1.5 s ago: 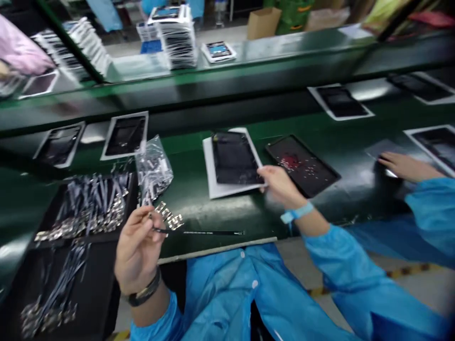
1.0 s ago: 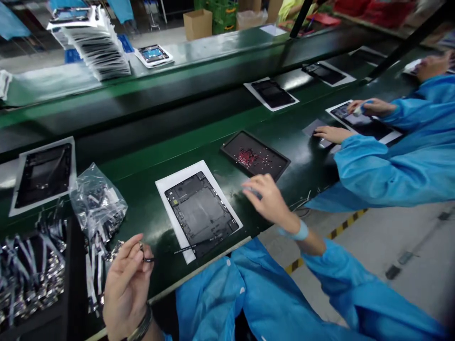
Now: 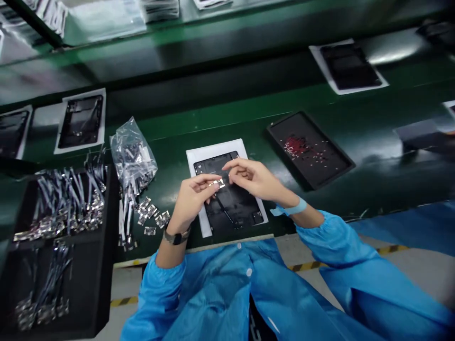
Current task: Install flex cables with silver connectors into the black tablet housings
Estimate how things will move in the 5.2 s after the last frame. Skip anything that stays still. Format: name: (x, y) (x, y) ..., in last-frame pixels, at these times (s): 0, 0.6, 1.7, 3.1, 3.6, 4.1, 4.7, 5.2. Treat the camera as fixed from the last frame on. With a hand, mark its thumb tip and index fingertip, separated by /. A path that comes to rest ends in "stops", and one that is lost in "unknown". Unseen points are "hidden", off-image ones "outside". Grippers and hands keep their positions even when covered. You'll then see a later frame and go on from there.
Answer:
flex cable with silver connector: (219, 184) (215, 186) (218, 188) (218, 189) (184, 186) (205, 195) (209, 200) (225, 208)
tiny red-wired component: (229, 173) (221, 184) (223, 187) (220, 188) hidden hidden hidden hidden
left hand: (220, 186)/(220, 179) (217, 187)/(220, 180) (221, 188)/(222, 184) (219, 189)/(218, 185) (187, 181)/(183, 173) (208, 195)/(199, 193) (216, 201)/(210, 189) (228, 207)/(221, 199)
right hand: (230, 179)/(224, 172) (222, 185)/(218, 175) (229, 189)/(215, 170) (221, 190)/(217, 178) (254, 176)/(254, 178) (249, 215)/(251, 210) (246, 211)/(245, 214) (245, 205)/(243, 210)

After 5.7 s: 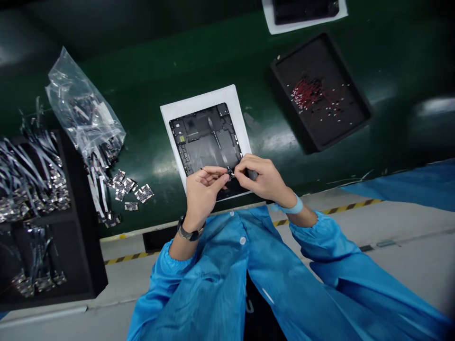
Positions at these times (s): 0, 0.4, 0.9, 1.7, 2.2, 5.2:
flex cable with silver connector: (230, 173) (231, 169) (231, 170) (237, 170) (238, 172) outside
right hand: (237, 174)/(238, 180) (238, 174)/(239, 179) (238, 174)/(239, 179) (238, 176)/(239, 180) (238, 179)/(240, 183) (340, 110)/(330, 112)

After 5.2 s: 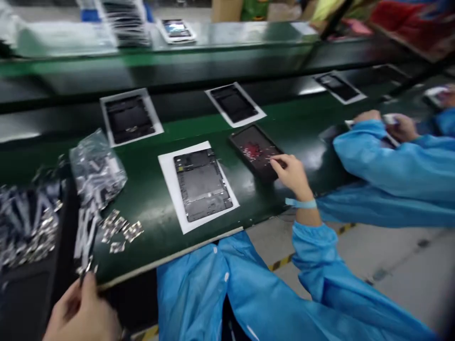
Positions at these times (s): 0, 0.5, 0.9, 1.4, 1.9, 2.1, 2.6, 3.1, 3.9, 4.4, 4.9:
flex cable with silver connector: hidden (132, 234) (149, 226) (163, 202) (200, 182) (197, 184) (196, 186) stops
tiny red-wired component: hidden hidden hidden (247, 137) (231, 168) (206, 177) (199, 182) (199, 184) (198, 183) (199, 184) hidden
right hand: (273, 161)/(270, 162) (250, 154)/(247, 153) (251, 146)/(252, 149) (247, 133)/(248, 138) (225, 156)/(229, 165) (206, 177)/(211, 184) (200, 182)/(205, 188) (200, 184)/(201, 187) (200, 183)/(204, 190) (202, 183)/(204, 189) (202, 183)/(202, 186)

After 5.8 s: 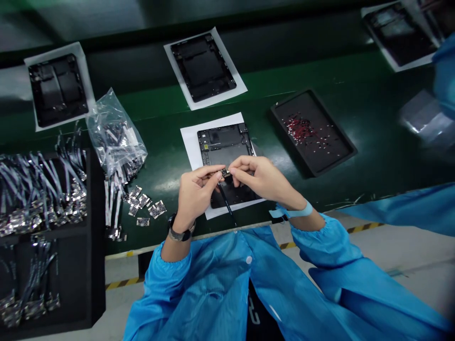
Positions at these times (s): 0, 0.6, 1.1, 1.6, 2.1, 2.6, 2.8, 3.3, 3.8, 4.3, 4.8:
flex cable with silver connector: (225, 173) (227, 180) (172, 163) (232, 177) (246, 180) stops
left hand: (225, 174)/(226, 167) (228, 177)/(230, 172) (180, 168)/(172, 167) (235, 179)/(228, 174) (249, 178)/(244, 177) stops
right hand: (230, 171)/(230, 176) (229, 178)/(231, 183) (253, 177)/(256, 176) (253, 182)/(251, 183) (251, 184)/(250, 187) (253, 184)/(254, 189) (254, 184)/(254, 190) (254, 183)/(256, 189) (252, 181)/(252, 187) stops

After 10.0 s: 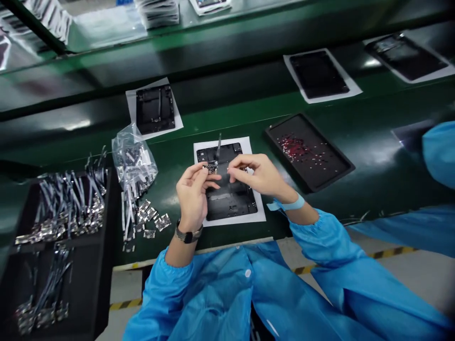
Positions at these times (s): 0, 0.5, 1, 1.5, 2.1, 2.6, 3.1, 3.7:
flex cable with silver connector: (213, 167) (221, 174) (223, 175) (223, 178) (228, 187) stops
tiny red-wired component: (229, 172) (226, 176) (227, 178) (230, 176) (231, 184) stops
left hand: (211, 168)/(207, 163) (222, 175)/(215, 168) (224, 177)/(218, 172) (225, 180)/(217, 173) (229, 190)/(228, 185) stops
right hand: (229, 172)/(230, 176) (228, 178)/(228, 183) (229, 179)/(232, 185) (232, 175)/(235, 182) (233, 185)/(236, 191) (233, 185)/(236, 190) stops

